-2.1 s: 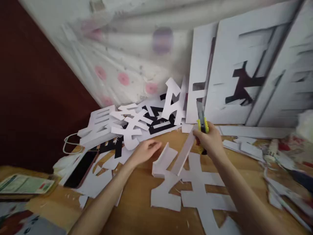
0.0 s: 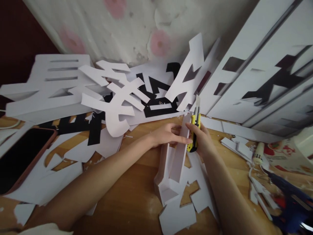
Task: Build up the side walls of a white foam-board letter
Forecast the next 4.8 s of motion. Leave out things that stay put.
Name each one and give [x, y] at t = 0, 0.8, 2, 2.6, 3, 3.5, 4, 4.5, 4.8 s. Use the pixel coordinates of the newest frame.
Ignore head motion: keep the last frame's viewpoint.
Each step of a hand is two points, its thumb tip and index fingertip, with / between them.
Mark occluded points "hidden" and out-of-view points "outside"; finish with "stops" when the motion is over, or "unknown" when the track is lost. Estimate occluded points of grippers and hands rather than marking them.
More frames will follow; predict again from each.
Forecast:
left hand: [193, 144]/[190, 133] [194, 146]/[193, 136] [191, 146]/[190, 131] [190, 145]/[190, 129] [189, 145]/[190, 129] [190, 147]/[192, 121] [190, 147]/[194, 118] [192, 147]/[197, 118] [196, 145]/[199, 115]

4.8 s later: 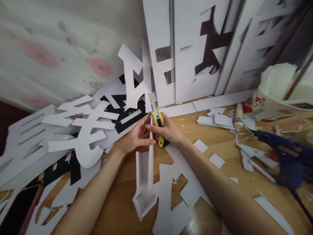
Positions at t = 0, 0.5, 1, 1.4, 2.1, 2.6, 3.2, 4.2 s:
yellow utility knife: [157, 120] [158, 121] [158, 120] [158, 120] [193, 146] [180, 151] stops
right hand: [145, 126]/[152, 118] [145, 127]/[153, 119] [144, 127]/[154, 120] [145, 128]/[152, 118] [194, 154]/[186, 148] [183, 157]/[173, 147] [180, 157]/[173, 152] [180, 157]/[173, 153]

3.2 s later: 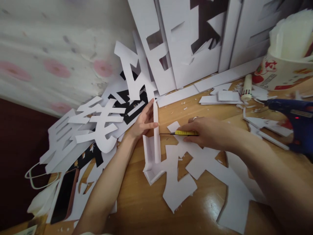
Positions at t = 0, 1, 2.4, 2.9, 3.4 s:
yellow utility knife: [182, 133] [182, 133] [182, 131] [192, 115] [242, 107]
long white foam strip: [156, 133] [157, 134] [157, 134] [156, 134] [131, 103]
left hand: [159, 125]/[156, 98] [159, 125]/[157, 100] [159, 125]/[158, 102] [153, 118]/[148, 100] [71, 62]/[29, 46]
right hand: [183, 136]/[177, 134] [183, 136]/[177, 135] [183, 136]/[178, 134] [184, 125]/[191, 129] [179, 121]/[215, 118]

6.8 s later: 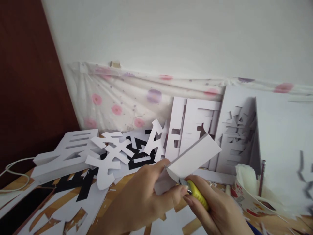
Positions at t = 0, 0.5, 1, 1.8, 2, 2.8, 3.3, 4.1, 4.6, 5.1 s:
yellow utility knife: [195, 191] [193, 192] [191, 187] [190, 188] [190, 188] [190, 187] [191, 187] [190, 183] [187, 179] [189, 181]
long white foam strip: [187, 162] [186, 159] [175, 150] [179, 154] [178, 155] [176, 150] [174, 147] [169, 149] [164, 145] [166, 147]
left hand: [182, 188]/[170, 162] [186, 184]/[180, 180] [179, 184]/[168, 168] [181, 177]/[173, 172] [179, 178]/[172, 172] [177, 183]/[167, 174] [181, 180]/[166, 170] [179, 174]/[165, 167] [176, 165]/[160, 168] [175, 163]/[158, 170]
right hand: [183, 194]/[183, 187] [182, 193]/[182, 186] [181, 192]/[181, 182] [179, 189]/[181, 188] [179, 190]/[184, 192] [180, 191]/[185, 192] [181, 190]/[189, 194] [179, 185]/[191, 195] [178, 180]/[189, 190] [182, 181]/[191, 191]

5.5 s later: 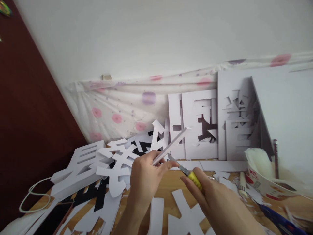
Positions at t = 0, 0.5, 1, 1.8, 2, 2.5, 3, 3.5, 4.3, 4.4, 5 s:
yellow utility knife: [193, 178] [196, 174] [200, 170] [290, 182] [254, 167] [215, 188] [221, 198] stops
long white foam strip: [169, 147] [187, 178] [173, 196] [185, 180] stops
short white foam rectangle: hidden hidden [191, 173] [251, 191] [227, 188] [160, 211] stops
left hand: [173, 158]/[163, 166] [192, 193]/[186, 193] [200, 194]/[195, 192] [200, 156]/[197, 155] [216, 182]/[211, 180] [157, 210]/[162, 189] [159, 212]/[162, 190] [161, 201]/[163, 190] stops

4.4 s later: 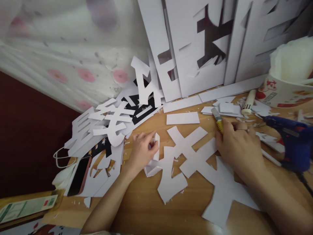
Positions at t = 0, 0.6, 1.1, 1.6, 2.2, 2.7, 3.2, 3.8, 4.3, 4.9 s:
yellow utility knife: [219, 124] [219, 124] [219, 123] [231, 109] [169, 102] [170, 83] [146, 107] [139, 112] [145, 110] [158, 120]
short white foam rectangle: [156, 146] [156, 147] [157, 147] [150, 135] [115, 80] [141, 110] [100, 109] [97, 116] [94, 122] [114, 103]
left hand: [155, 141]/[158, 133] [154, 141]/[157, 133] [155, 142]/[158, 134] [144, 130]/[143, 118] [90, 80]/[100, 96] [167, 117]/[151, 99] unknown
right hand: [218, 130]/[224, 120] [218, 130]/[224, 121] [219, 131]/[224, 121] [223, 112]/[225, 106] [132, 87]/[157, 96] [137, 85]/[156, 88] [129, 108]/[163, 126] [127, 111]/[159, 128] [138, 110]/[165, 123] [160, 103]/[173, 131]

